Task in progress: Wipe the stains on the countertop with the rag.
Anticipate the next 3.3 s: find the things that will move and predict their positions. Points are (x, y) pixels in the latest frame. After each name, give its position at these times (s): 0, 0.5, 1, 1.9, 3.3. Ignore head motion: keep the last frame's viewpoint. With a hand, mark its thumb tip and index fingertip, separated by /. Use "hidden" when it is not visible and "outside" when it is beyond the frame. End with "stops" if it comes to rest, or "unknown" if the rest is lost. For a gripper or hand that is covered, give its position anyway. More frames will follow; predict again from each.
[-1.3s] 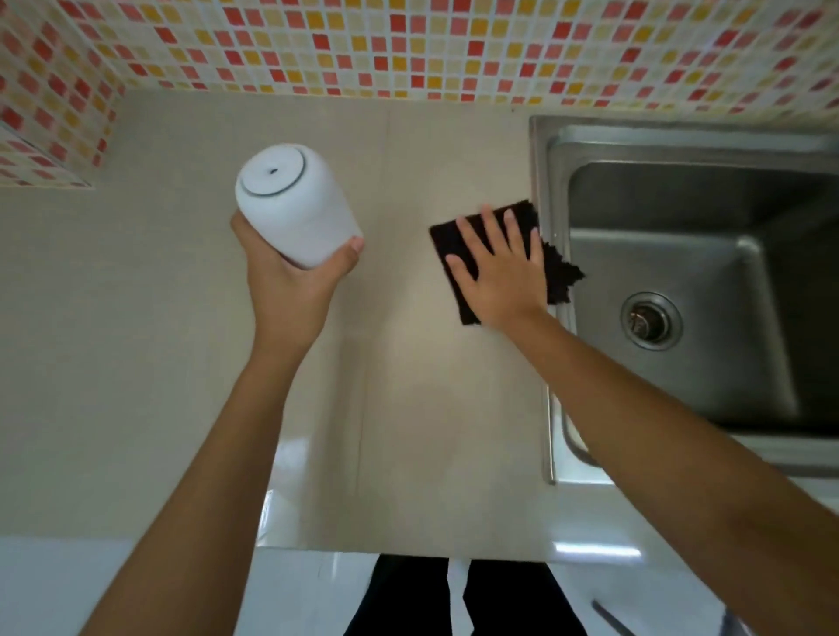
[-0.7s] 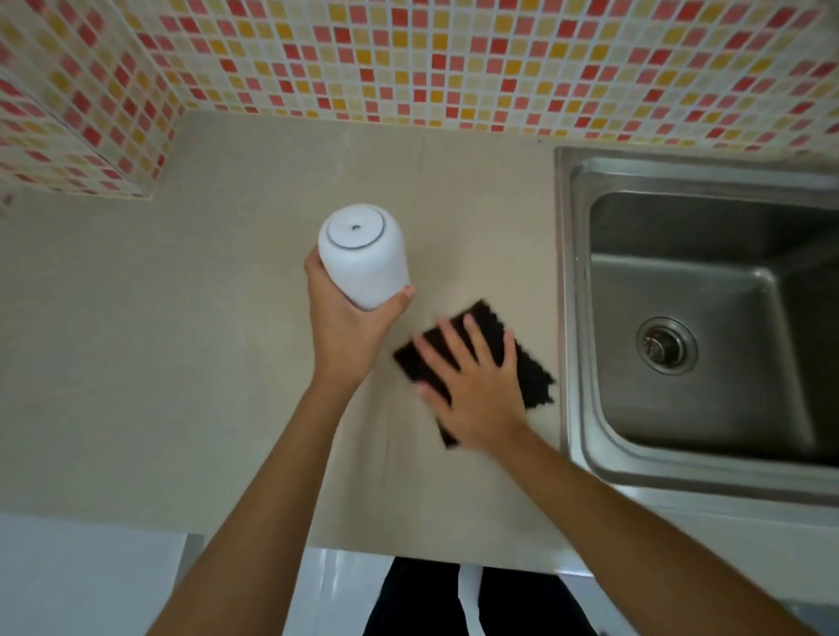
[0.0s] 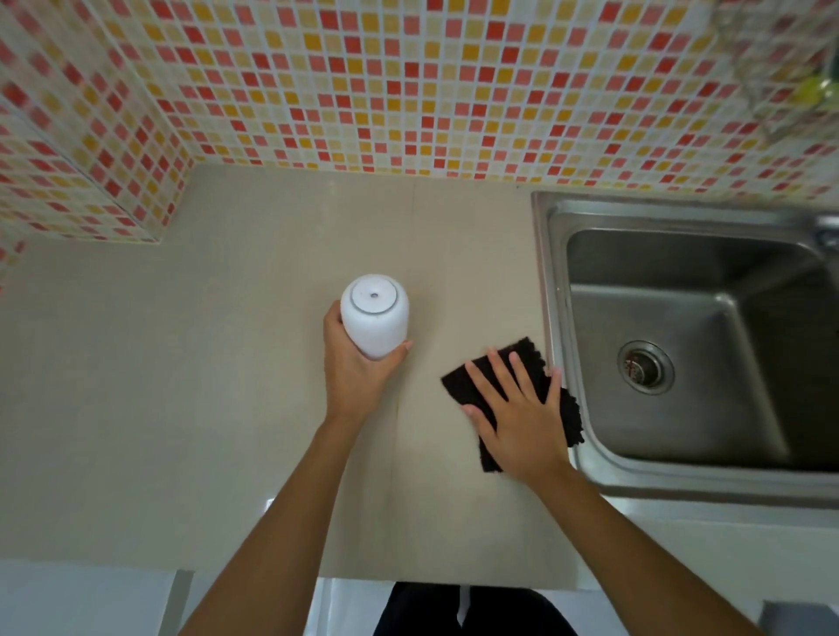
white cylindrical humidifier: (375, 315) (370, 330) stops
black rag: (514, 403) (529, 385) (587, 384) outside outside
left hand: (412, 343)/(351, 295) (408, 370)/(351, 314) (551, 358)/(543, 345) outside outside
right hand: (472, 404)/(476, 364) (506, 379)/(503, 351) (584, 360)/(574, 332) outside outside

